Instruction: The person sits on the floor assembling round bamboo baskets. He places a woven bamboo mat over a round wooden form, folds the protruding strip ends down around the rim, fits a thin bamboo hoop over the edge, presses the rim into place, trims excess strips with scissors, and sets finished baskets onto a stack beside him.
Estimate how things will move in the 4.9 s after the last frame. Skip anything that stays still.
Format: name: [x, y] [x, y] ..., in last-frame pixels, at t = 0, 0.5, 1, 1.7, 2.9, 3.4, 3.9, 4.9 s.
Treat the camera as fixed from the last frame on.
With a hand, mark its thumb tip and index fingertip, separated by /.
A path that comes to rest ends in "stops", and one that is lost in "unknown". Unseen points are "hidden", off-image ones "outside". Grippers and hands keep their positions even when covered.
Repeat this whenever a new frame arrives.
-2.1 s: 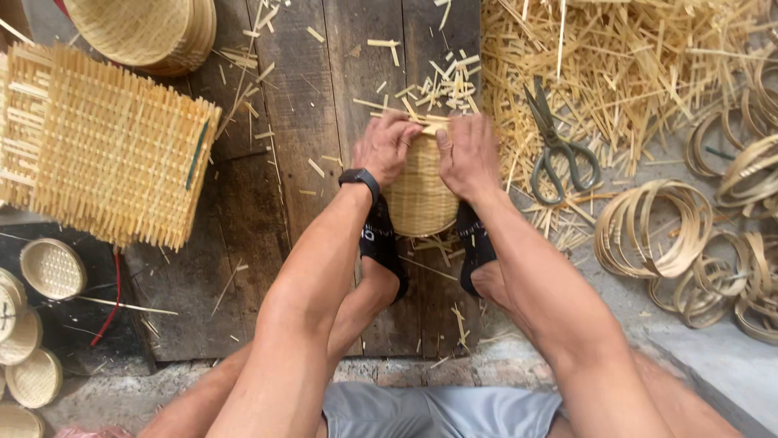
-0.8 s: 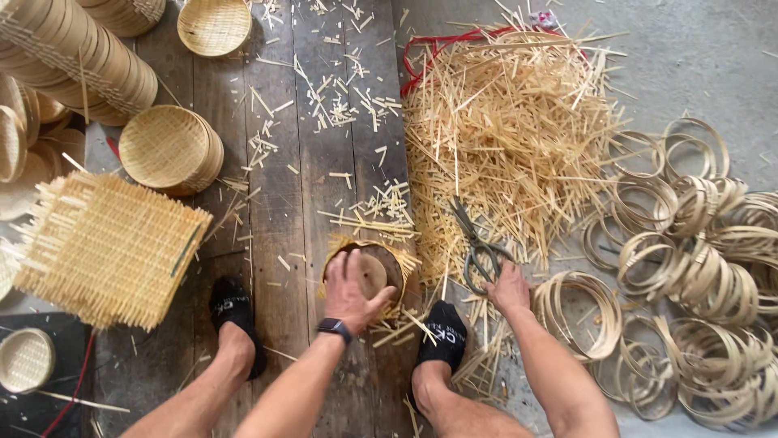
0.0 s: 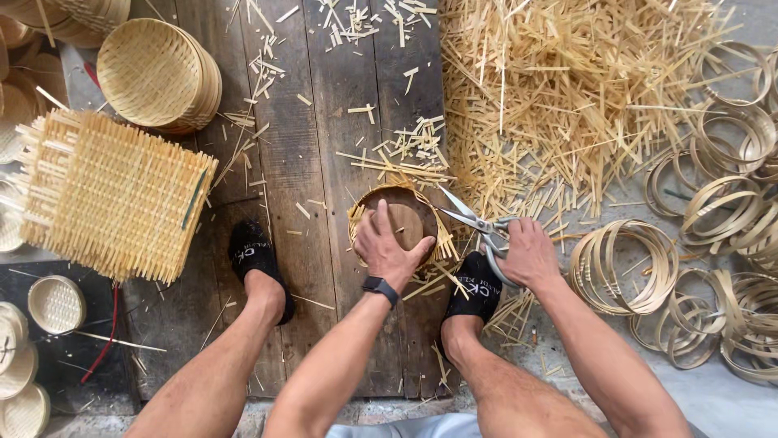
large metal scissors: [484, 229] [476, 213] [465, 210] [464, 206] [458, 201] [455, 206] [465, 207] [478, 205]
left hand: [429, 240]/[379, 199] [430, 254]/[407, 201] [414, 261]/[419, 204] [415, 257]/[407, 203] [420, 256]/[415, 201] [393, 266]/[427, 222] [410, 260]/[415, 204] [414, 264]/[423, 209]
right hand: [480, 247]/[510, 227] [488, 224]/[506, 216] [478, 227]/[500, 213] [482, 216]/[496, 220] [473, 220]/[495, 205] [480, 209]/[492, 209] [487, 211]/[501, 213] [492, 217]/[511, 217]

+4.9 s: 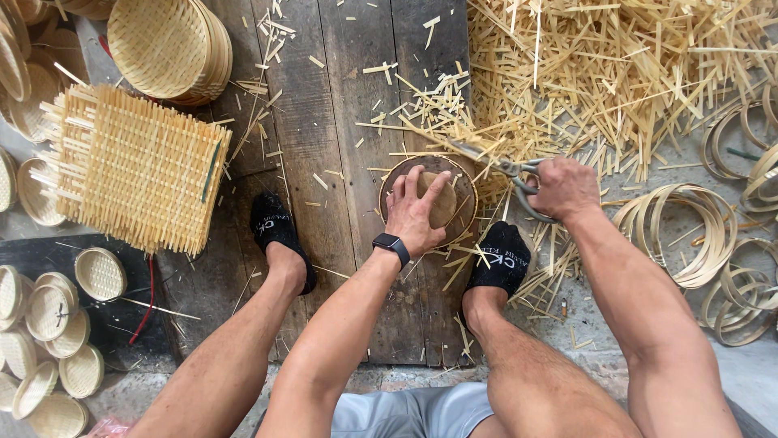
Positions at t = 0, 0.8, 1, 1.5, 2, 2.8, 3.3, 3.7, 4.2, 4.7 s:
large metal scissors: [509, 169] [513, 177] [490, 180] [567, 163] [562, 158] stops
round woven bamboo basket: [428, 201] [430, 204] [430, 205] [431, 206] [436, 216] [433, 214] [436, 198] [416, 213] [412, 200] [361, 143]
round dark wooden form: [429, 201] [429, 204] [430, 205] [427, 208] [430, 220] [430, 212] [434, 196] [427, 210] [449, 207] [515, 196]
left hand: [439, 234]/[448, 175] [460, 220]/[423, 172] [458, 221]/[423, 171] [429, 159]/[423, 156] [445, 169]/[436, 167] [394, 206]/[391, 204] [417, 232]/[418, 230] [387, 221]/[390, 207] [380, 191]/[393, 195] [338, 164]/[336, 162]
right hand: [524, 183]/[546, 182] [523, 201]/[552, 185] [504, 198]/[529, 181] [548, 214]/[592, 186] [472, 209]/[481, 212] [474, 213]/[476, 214] [464, 222]/[460, 224] [449, 225]/[487, 179] [462, 218]/[469, 179] [538, 208]/[525, 181]

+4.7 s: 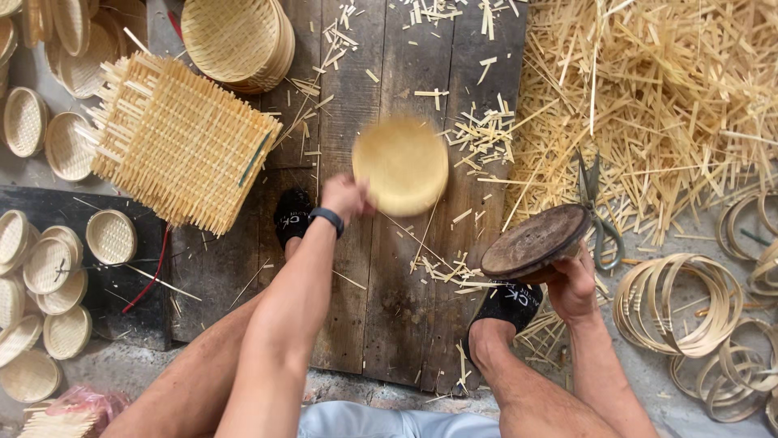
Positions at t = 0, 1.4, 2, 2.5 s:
round woven bamboo basket: [400, 165] [225, 51] stops
round dark wooden form: [536, 242] [435, 200] hidden hidden
square woven bamboo mat: [192, 144] [182, 127] [436, 209] [433, 215]
left hand: [369, 179]/[366, 177] [194, 152]/[181, 119] [435, 279]/[448, 245] [392, 213]/[383, 204]
right hand: [558, 259]/[549, 230] [493, 232]/[486, 230] [479, 218]/[483, 206] [476, 220]/[493, 203]

